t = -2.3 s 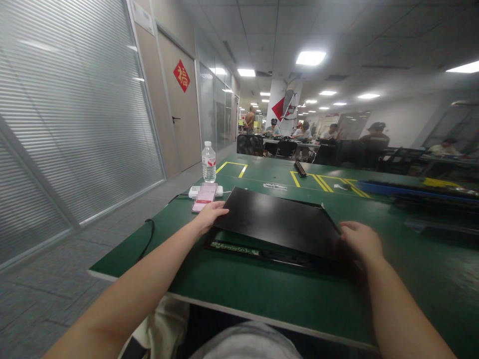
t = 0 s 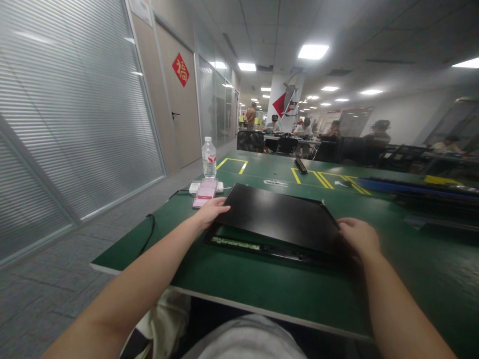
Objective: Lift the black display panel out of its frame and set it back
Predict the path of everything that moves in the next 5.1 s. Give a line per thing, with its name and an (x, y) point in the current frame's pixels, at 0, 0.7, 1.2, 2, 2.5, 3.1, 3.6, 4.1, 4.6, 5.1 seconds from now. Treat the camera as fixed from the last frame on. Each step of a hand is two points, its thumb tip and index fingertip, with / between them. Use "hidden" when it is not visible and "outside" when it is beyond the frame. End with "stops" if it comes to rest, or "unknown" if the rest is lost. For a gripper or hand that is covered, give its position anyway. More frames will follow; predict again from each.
left hand: (233, 210)/(232, 200) (232, 209)/(232, 200) (234, 210)/(231, 201) (232, 210)/(231, 201) (233, 211)/(230, 201) (232, 204)/(229, 200) (231, 205)/(228, 200) (230, 212)/(228, 209) (220, 213)/(230, 213) (221, 214)/(230, 213)

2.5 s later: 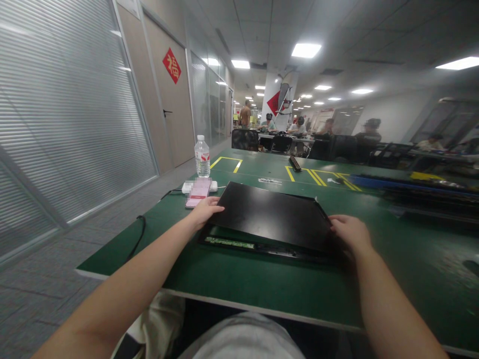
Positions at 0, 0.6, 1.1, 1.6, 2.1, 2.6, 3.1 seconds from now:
left hand: (227, 210)/(224, 201) (226, 204)/(223, 199) (225, 205)/(222, 199) (224, 212)/(222, 209) (214, 213)/(224, 213) stops

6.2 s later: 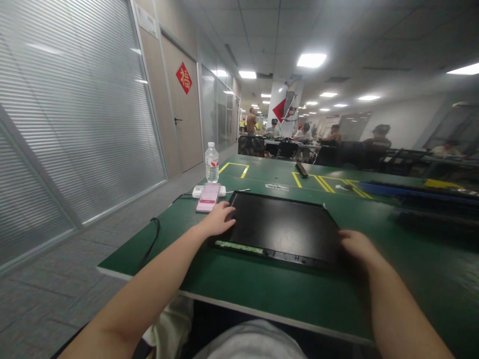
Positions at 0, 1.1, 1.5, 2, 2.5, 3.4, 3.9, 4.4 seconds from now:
left hand: (234, 222)/(236, 211) (230, 241)/(245, 221) (229, 240)/(245, 221) (233, 219)/(237, 216) (226, 216)/(230, 216) stops

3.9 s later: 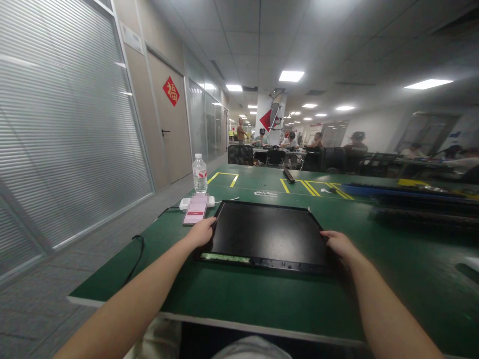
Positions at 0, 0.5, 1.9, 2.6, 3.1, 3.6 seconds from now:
left hand: (210, 227)/(220, 221) (211, 227)/(222, 225) (226, 226)/(225, 218) (226, 229)/(223, 224) (230, 227)/(225, 219) (229, 222)/(226, 211)

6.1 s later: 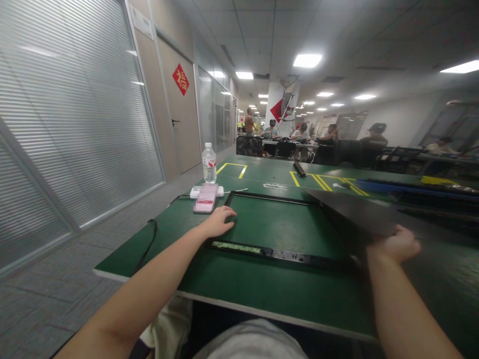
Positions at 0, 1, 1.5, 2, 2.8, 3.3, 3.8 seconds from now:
black display panel: hidden (360, 216) (359, 216) (358, 216) (323, 209) (297, 203) (272, 210)
left hand: (235, 225)/(238, 218) (234, 224)/(238, 220) (234, 224)/(238, 220) (234, 224)/(237, 220) (237, 209)/(235, 201) (224, 192)/(230, 197) (221, 200)/(226, 195)

